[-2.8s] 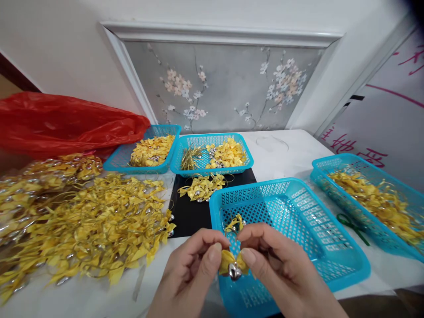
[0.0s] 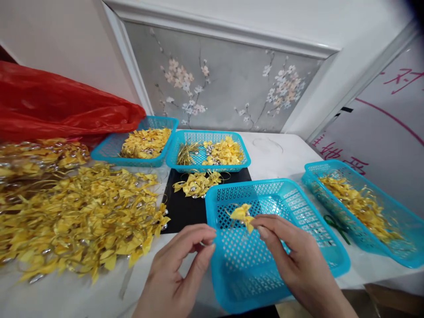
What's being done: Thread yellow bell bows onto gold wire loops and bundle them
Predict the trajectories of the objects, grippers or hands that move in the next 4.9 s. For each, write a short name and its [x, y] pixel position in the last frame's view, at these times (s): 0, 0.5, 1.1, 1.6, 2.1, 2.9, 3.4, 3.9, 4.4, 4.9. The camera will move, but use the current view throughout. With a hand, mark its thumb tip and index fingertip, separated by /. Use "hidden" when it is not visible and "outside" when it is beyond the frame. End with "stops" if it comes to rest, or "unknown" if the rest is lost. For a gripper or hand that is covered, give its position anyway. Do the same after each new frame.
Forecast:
yellow bell bow with gold loop: [241, 214] [244, 235] [245, 232] [247, 237] [243, 229] [238, 256] [237, 242] [241, 241] [245, 245] [246, 247]
left hand: [210, 248]/[217, 244] [236, 231]/[239, 234] [243, 232]/[242, 239] [250, 233]/[248, 245] [242, 225]/[242, 234] [239, 236]/[243, 243] [238, 240]/[234, 246] [240, 231]/[239, 247] [255, 250]/[243, 231] [248, 255]/[234, 220]
right hand: [260, 230]/[248, 226] [258, 234]/[248, 241] [253, 235]/[246, 226] [255, 233]/[245, 218] [249, 241]/[244, 231] [238, 252]/[240, 261] [242, 248]/[246, 259] [241, 235]/[238, 244] [247, 236]/[247, 249] [246, 235]/[247, 252]

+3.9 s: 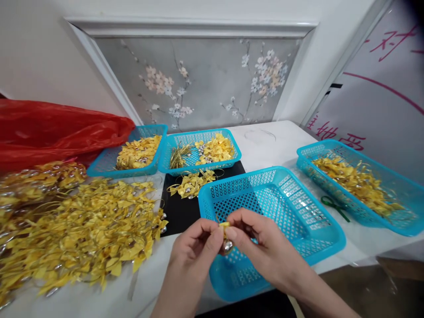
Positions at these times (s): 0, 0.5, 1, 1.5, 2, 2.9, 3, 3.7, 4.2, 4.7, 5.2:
yellow bell bow with gold loop: [226, 236] [229, 239] [232, 241] [235, 241] [235, 247] [228, 239] [228, 239] [233, 243] [239, 259] [245, 261] [253, 273]
left hand: [225, 227]/[226, 242] [236, 243]/[226, 226] [234, 248]/[220, 217] [234, 237]/[235, 243] [231, 246]/[227, 231] [225, 233]/[222, 235] [226, 232]/[221, 234] [210, 228]/[214, 214] [229, 233]/[231, 235] [241, 261]/[239, 248] [226, 275]/[248, 292]
right hand: [227, 230]/[225, 239] [232, 231]/[233, 242] [233, 229]/[234, 245] [231, 229]/[233, 243] [232, 234]/[234, 250] [229, 245]/[237, 255] [230, 249]/[238, 252] [239, 237]/[243, 252] [234, 226]/[225, 217] [241, 217]/[237, 224] [244, 232]/[241, 241]

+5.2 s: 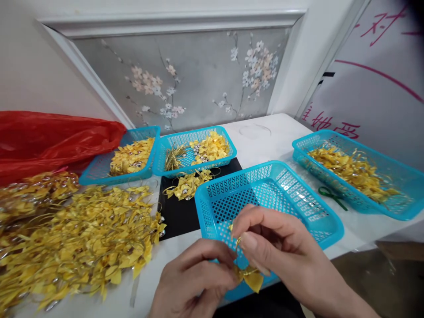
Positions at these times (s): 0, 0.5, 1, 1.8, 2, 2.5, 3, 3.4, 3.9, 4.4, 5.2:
yellow bell bow with gold loop: [248, 276] [238, 267] [229, 257] [211, 255] [186, 246] [151, 270] [147, 266] [156, 268] [156, 268] [156, 268] hidden
yellow bell bow with gold loop: [232, 228] [232, 228] [232, 228] [232, 228] [232, 228] [232, 228] [232, 228] [232, 228] [235, 233] [232, 248] [206, 252]
left hand: [225, 277]/[245, 295] [222, 261]/[227, 269] [218, 246]/[220, 252] [204, 254]/[210, 261] [174, 252]/[177, 249] [143, 279]/[145, 276] [151, 280]/[157, 273] [173, 295]/[178, 279] [183, 314]/[195, 311] unknown
right hand: [238, 234]/[235, 244] [243, 221]/[235, 217] [233, 240]/[241, 260] [225, 240]/[227, 253] [228, 239]/[230, 255] [225, 243]/[229, 260] [221, 251]/[227, 266] [226, 247]/[232, 264] [247, 234]/[240, 226] [244, 224]/[241, 232] [230, 238]/[219, 244]

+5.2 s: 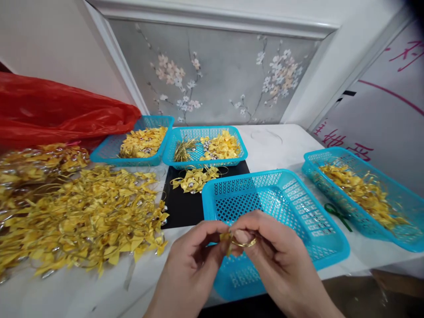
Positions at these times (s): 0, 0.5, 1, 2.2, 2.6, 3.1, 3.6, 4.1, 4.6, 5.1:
yellow bell bow with gold loop: [230, 240] [231, 228] [233, 232] [242, 231] [237, 231] [241, 227] [245, 224] [249, 240] [252, 242] [246, 236]
small metal thread snips: hidden hidden hidden hidden hidden hidden [364, 194] [272, 237] [262, 237] [257, 233]
left hand: [230, 243]/[237, 234] [225, 233]/[231, 219] [224, 233]/[230, 231] [221, 242]/[238, 238] [227, 232]/[231, 227] unknown
right hand: [241, 234]/[230, 238] [242, 224]/[236, 229] [243, 234]/[238, 223] [259, 226]/[265, 240] [308, 214]/[302, 211] [334, 212]/[327, 211] [358, 209]/[352, 203] [275, 241]/[258, 231] [268, 241]/[254, 228] [265, 238]/[252, 228]

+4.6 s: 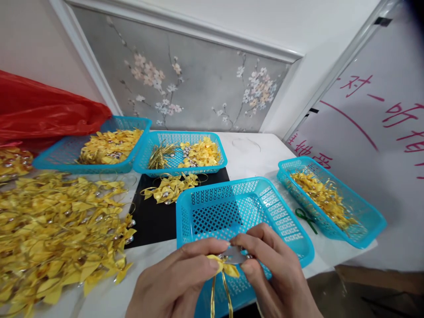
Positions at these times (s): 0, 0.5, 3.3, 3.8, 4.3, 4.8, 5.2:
yellow bell bow with gold loop: [224, 265] [219, 258] hidden hidden [211, 243] [217, 254] [216, 253]
small metal thread snips: [237, 255] [233, 250] [313, 244] stops
left hand: [198, 272]/[223, 269] [193, 272]/[213, 262] unknown

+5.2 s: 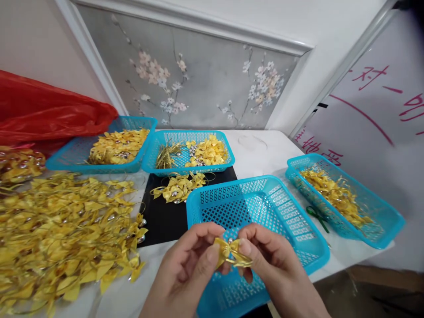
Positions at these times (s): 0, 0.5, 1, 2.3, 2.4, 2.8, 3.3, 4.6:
yellow bell bow with gold loop: [232, 252] [223, 251] [214, 248] [217, 249] [218, 251] [230, 258] [224, 253] [228, 261]
left hand: [224, 244]/[225, 235] [222, 243]/[223, 242] [229, 257]/[221, 255] [220, 252]/[224, 274] [221, 253]/[227, 277] [222, 255]/[227, 292] [215, 260]/[226, 260] [229, 261]/[218, 243]
right hand: [237, 237]/[239, 259] [234, 264]/[232, 268] [220, 261]/[212, 252] [224, 253]/[220, 255] [221, 252]/[219, 259] [233, 237]/[232, 257] [233, 250]/[226, 264] [222, 238]/[228, 258]

